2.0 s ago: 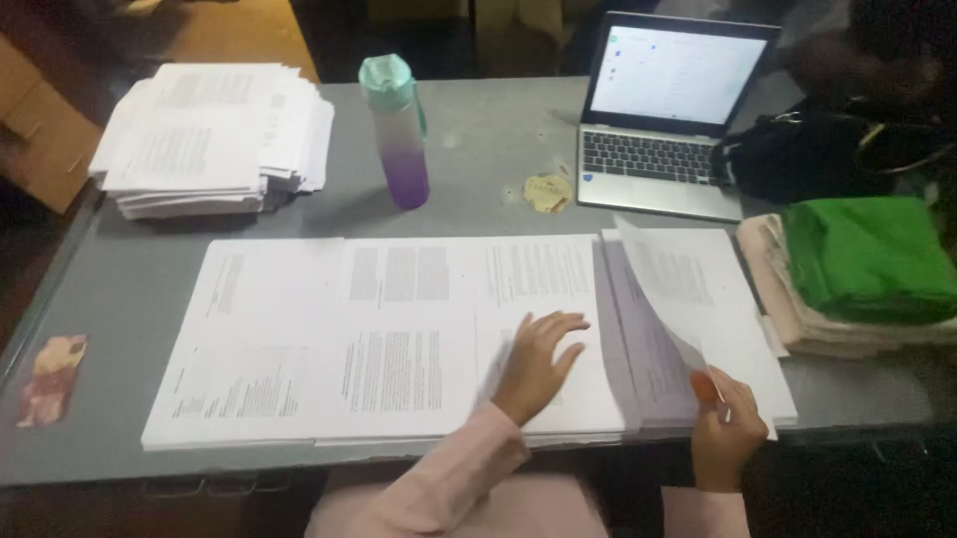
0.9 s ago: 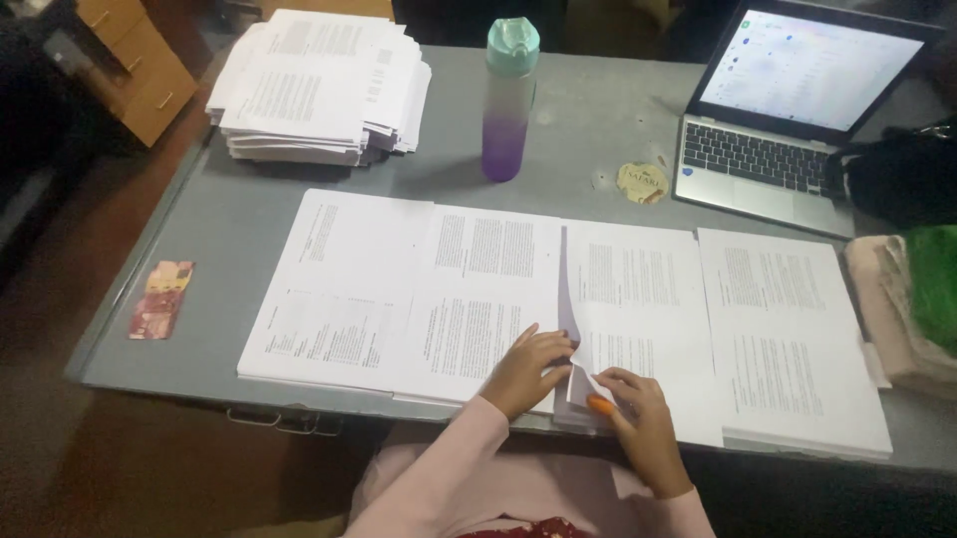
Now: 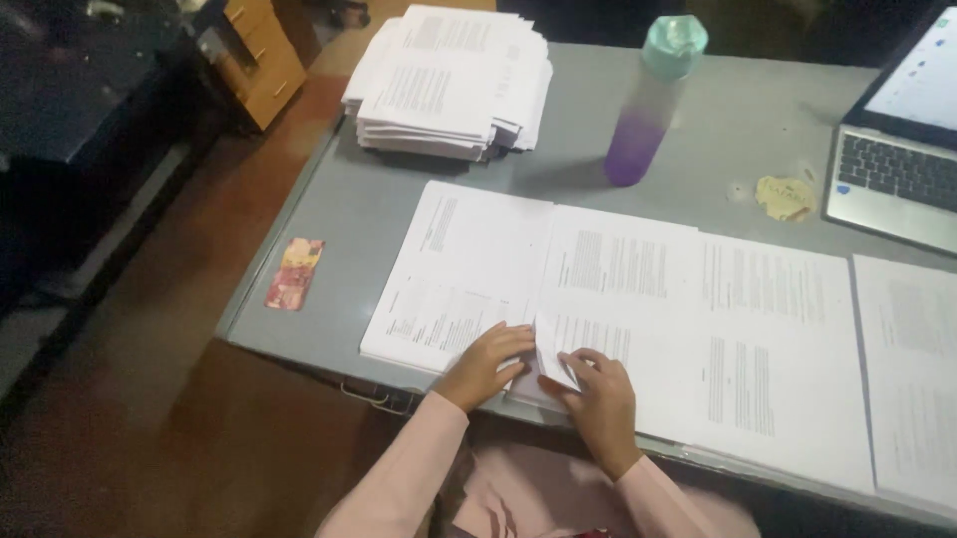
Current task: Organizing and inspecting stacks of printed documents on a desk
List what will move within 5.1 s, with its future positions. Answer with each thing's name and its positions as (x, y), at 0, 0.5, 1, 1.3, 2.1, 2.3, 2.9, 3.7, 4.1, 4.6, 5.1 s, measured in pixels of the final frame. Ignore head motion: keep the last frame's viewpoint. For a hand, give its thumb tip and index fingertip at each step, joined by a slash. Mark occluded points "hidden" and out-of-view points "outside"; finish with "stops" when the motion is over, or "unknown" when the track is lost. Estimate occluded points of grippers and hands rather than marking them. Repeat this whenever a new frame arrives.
bundle of printed sheets: (616, 317) (594, 310) (601, 325) (592, 326) (404, 269) (405, 267) (413, 285) (681, 376) (735, 414) (720, 365) (710, 393)
left hand: (523, 364)/(538, 344) (531, 349)/(512, 302) (526, 355)/(505, 310) (514, 337)/(510, 302) (379, 317)/(380, 300) (372, 304)/(375, 298) (409, 304)/(403, 294) (508, 367)/(520, 337) (566, 358)/(569, 350) (561, 363)/(555, 345) (567, 374)/(550, 364)
right hand: (547, 381)/(560, 359) (566, 357)/(574, 360) (550, 371)/(551, 348) (571, 372)/(565, 349) (388, 334)/(399, 311) (394, 325)/(396, 312) (414, 284)/(443, 289) (723, 383)/(730, 378) (773, 400)/(768, 384) (746, 394)/(748, 385) (732, 408)/(745, 407)

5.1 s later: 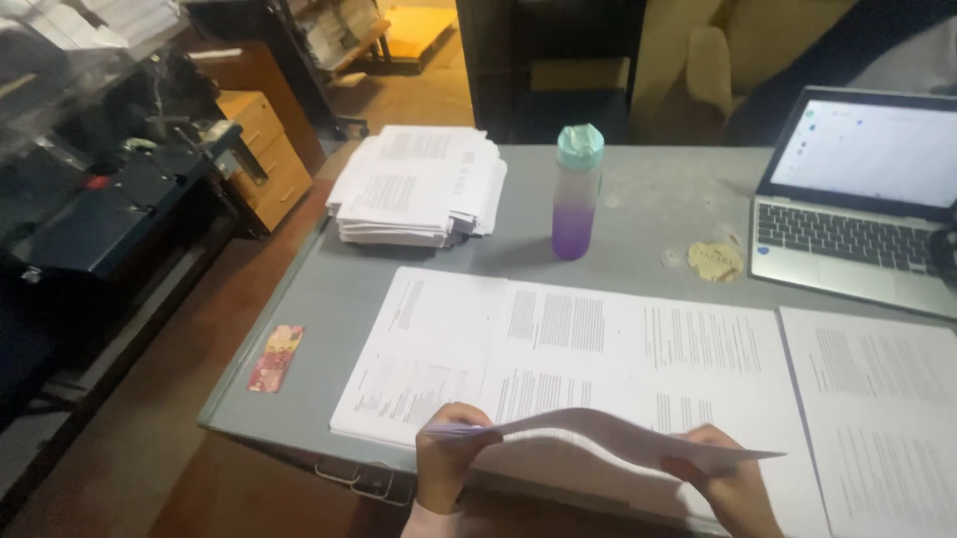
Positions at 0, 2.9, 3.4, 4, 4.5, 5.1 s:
bundle of printed sheets: (591, 436) (404, 173) stops
bundle of printed sheets: (882, 418) (882, 418) (882, 418) (868, 434) (787, 403) (723, 409)
left hand: (501, 436)/(486, 428) (355, 195)/(345, 221) (829, 460)/(856, 462) (841, 490)/(865, 471) (655, 449)/(671, 440) (631, 448)/(643, 442)
right hand: (663, 461)/(676, 459) (726, 468)/(747, 448) (850, 523)/(871, 492) (863, 518)/(866, 494) (769, 500)/(761, 481) (684, 482)/(663, 463)

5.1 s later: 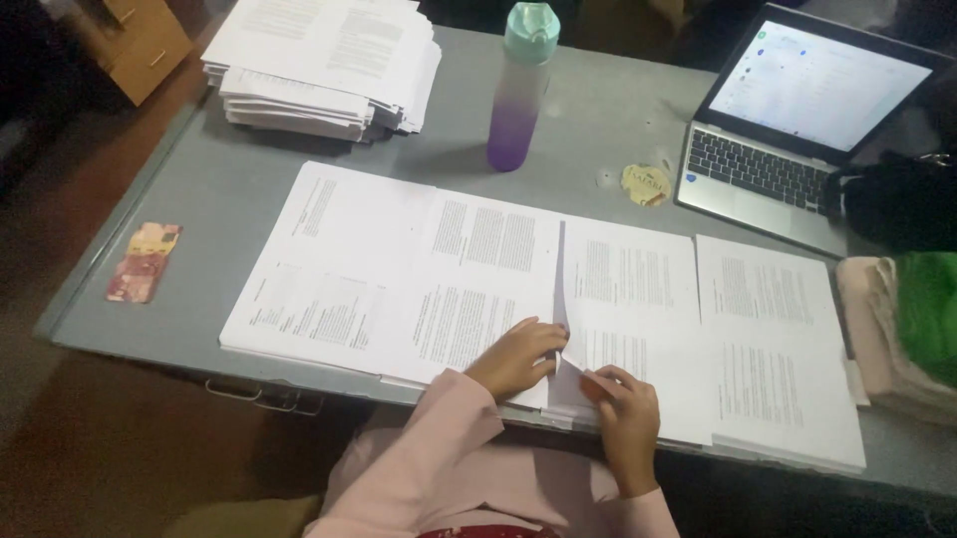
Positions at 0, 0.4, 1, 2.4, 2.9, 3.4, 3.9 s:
bundle of printed sheets: (634, 326) (635, 321) (478, 298) (333, 255) (338, 246) (368, 240) (508, 333)
left hand: (554, 362)/(565, 356) (573, 370)/(574, 328) (386, 357)/(408, 333) (255, 319)/(248, 300) (202, 277)/(206, 285) (243, 296)/(253, 260) (332, 364)/(339, 342)
right hand: (597, 393)/(581, 375) (621, 413)/(599, 370) (424, 358)/(426, 342) (260, 322)/(265, 306) (256, 302)/(289, 293) (377, 289)/(353, 259) (596, 364)/(604, 350)

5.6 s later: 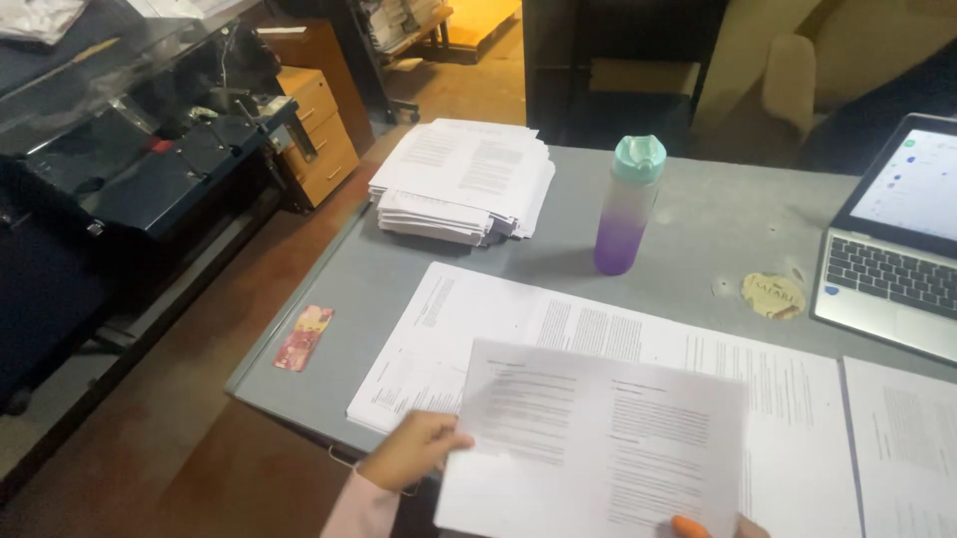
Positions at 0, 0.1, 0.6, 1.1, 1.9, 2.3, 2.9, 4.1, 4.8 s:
bundle of printed sheets: (598, 445) (576, 442) (441, 144) (452, 179) stops
bundle of printed sheets: (908, 456) (908, 456) (908, 456) (908, 456) (948, 536) outside (750, 473) (560, 417) (567, 395)
left hand: (471, 441)/(451, 453) (456, 418)/(447, 432) (419, 192)/(413, 196) (414, 210)/(406, 218) outside outside/(925, 537) (651, 517)/(667, 504) (470, 471)/(486, 454) (461, 455)/(468, 406)

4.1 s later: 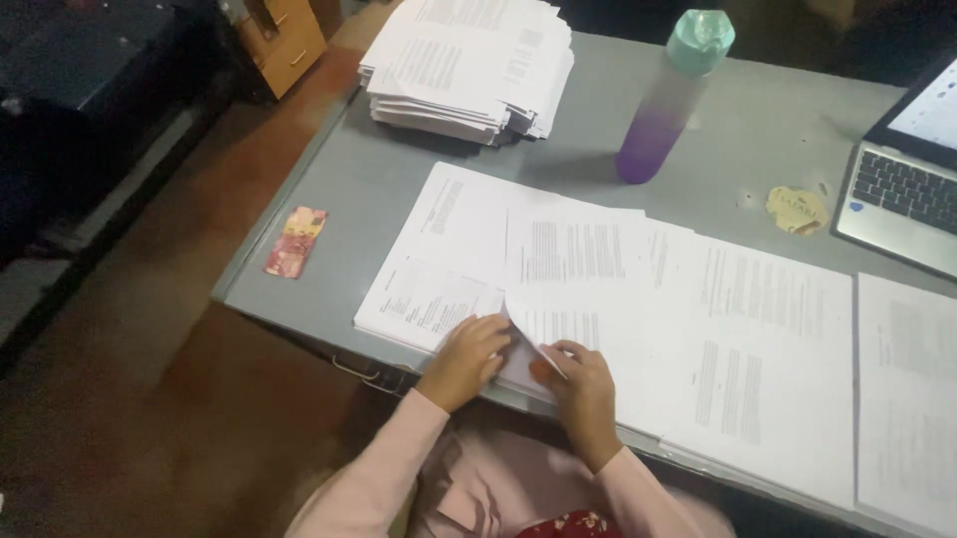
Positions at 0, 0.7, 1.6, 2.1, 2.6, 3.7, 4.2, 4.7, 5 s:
bundle of printed sheets: (576, 314) (547, 293) (412, 245) (415, 243) (424, 253) (750, 381) (727, 410) (708, 396) (698, 393)
left hand: (500, 361)/(516, 345) (505, 343)/(505, 296) (385, 303)/(379, 278) (359, 278)/(371, 273) (364, 262)/(366, 263) (545, 373)/(570, 347) (602, 381)/(602, 364) (579, 371)/(579, 353) (570, 365)/(559, 353)
right hand: (543, 368)/(545, 347) (516, 368)/(523, 344) (394, 305)/(392, 294) (396, 304)/(400, 298) (394, 277)/(417, 283) (803, 424)/(819, 416) (767, 433)/(787, 400) (749, 425)/(775, 407) (737, 427)/(773, 399)

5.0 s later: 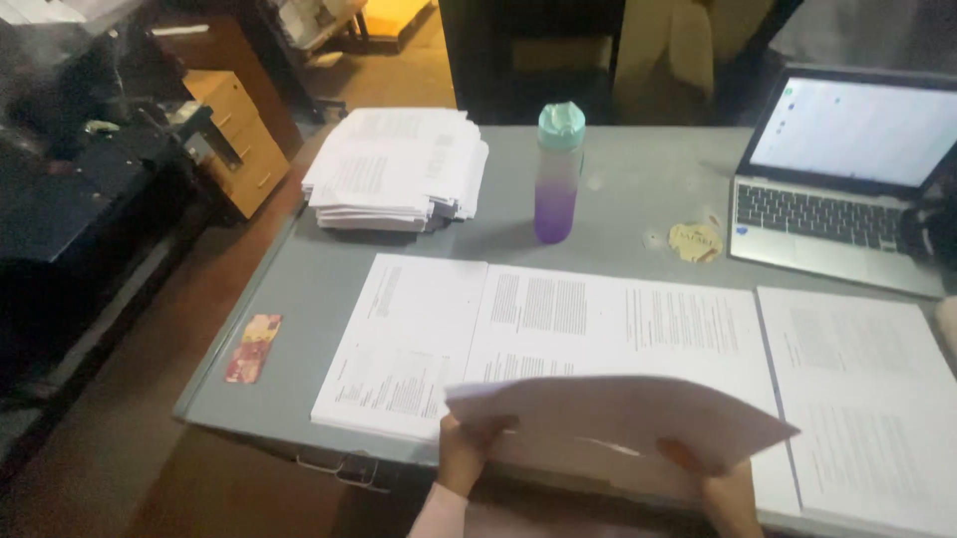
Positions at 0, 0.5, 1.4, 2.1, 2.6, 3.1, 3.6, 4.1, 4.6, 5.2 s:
bundle of printed sheets: (621, 421) (602, 359) (375, 162) (385, 147) (386, 159) stops
bundle of printed sheets: (867, 400) (867, 400) (867, 400) (867, 400) (867, 400) (825, 416) (844, 420) (705, 395) (710, 393) (712, 398)
left hand: (510, 419)/(500, 410) (495, 402)/(473, 383) (352, 199)/(349, 205) (372, 170)/(361, 188) (612, 309)/(620, 322) (803, 474)/(844, 452) (758, 429)/(760, 383) (610, 435)/(620, 419) (587, 424)/(619, 407) (606, 428)/(602, 392)
right hand: (660, 448)/(692, 414) (645, 440)/(652, 432) unknown

